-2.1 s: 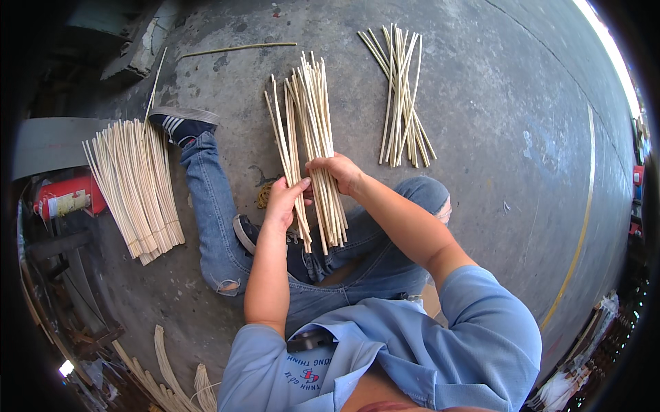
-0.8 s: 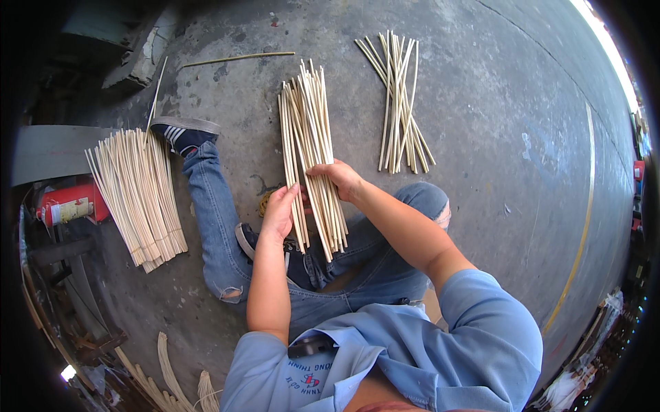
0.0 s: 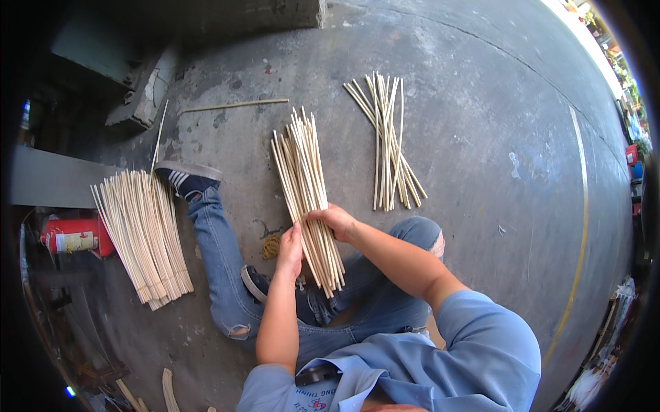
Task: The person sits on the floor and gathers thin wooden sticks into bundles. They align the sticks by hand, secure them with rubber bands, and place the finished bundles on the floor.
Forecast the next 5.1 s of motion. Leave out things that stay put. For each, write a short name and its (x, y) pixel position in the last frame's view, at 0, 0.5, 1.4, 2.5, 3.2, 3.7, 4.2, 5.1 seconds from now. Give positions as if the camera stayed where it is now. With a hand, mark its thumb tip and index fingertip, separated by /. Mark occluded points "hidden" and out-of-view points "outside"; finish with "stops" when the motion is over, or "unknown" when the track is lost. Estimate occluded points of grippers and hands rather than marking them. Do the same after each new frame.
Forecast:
large bundle of wooden sticks: (308, 201) (308, 177) stops
small bunch of wooden sticks: (388, 142) (388, 142) (363, 141) (198, 250) (313, 195) (305, 201) (296, 210) (294, 213)
left hand: (296, 220)/(309, 222) (306, 203)/(290, 201) (310, 223)/(308, 209) (268, 253)/(266, 243) (323, 244)/(322, 248) (322, 249)/(323, 250) (308, 245)/(311, 246) (310, 247)/(315, 250)
right hand: (304, 212)/(303, 208) (350, 167)/(386, 146) (357, 194)/(356, 186) (308, 231)/(277, 246) (320, 211)/(320, 214) (319, 213)/(319, 216) (327, 203)/(321, 210) (329, 203)/(321, 206)

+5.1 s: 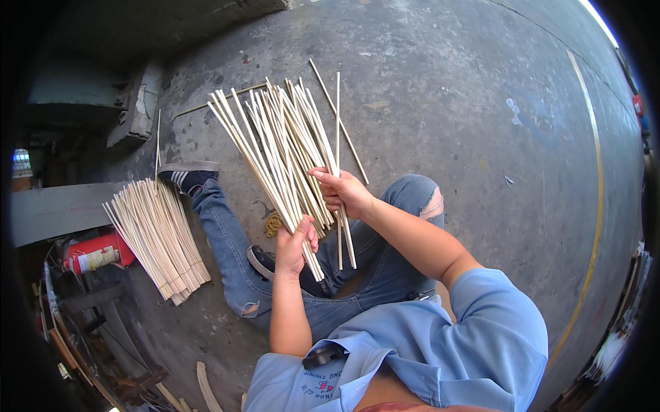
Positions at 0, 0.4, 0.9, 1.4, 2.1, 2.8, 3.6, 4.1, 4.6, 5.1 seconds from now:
small bunch of wooden sticks: (285, 187) (295, 180) (298, 180) (298, 180) (298, 180) (300, 180) (314, 179) (329, 172) (329, 170) (369, 120)
few thin wooden sticks: hidden hidden hidden hidden hidden hidden hidden (272, 189) (298, 179) (226, 170)
left hand: (304, 218)/(311, 220) (315, 221)/(322, 223) stops
right hand: (316, 172)/(310, 177) (306, 195)/(307, 193) (307, 194)/(311, 192) (308, 193)/(312, 193) (308, 194)/(313, 193) (309, 192)/(313, 191) (312, 189)/(313, 190) (314, 180)/(315, 189) (310, 193)/(310, 191) (360, 124)/(365, 126)

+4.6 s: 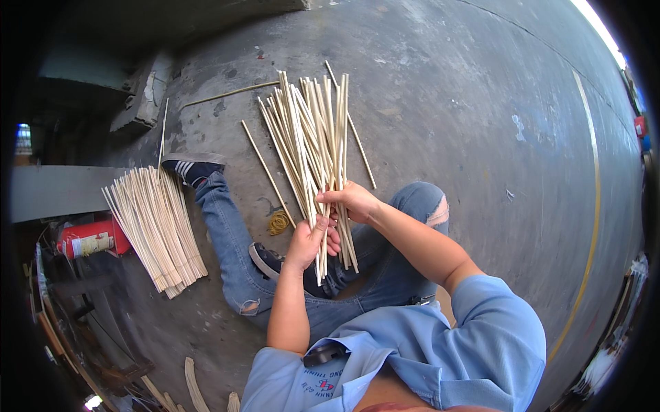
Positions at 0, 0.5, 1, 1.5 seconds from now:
large bundle of wooden sticks: (308, 154) (308, 154) (308, 154) (326, 155)
small bunch of wooden sticks: (338, 173) (377, 127) (353, 142) (332, 155)
few thin wooden sticks: (306, 180) (232, 167) (240, 165) (240, 165)
left hand: (321, 214)/(331, 222) (249, 176)/(249, 184) (275, 169)/(255, 170) (317, 139)/(322, 151)
right hand: (318, 195)/(318, 193) (369, 131)/(373, 133) (337, 150)/(339, 146) (315, 168)/(317, 161)

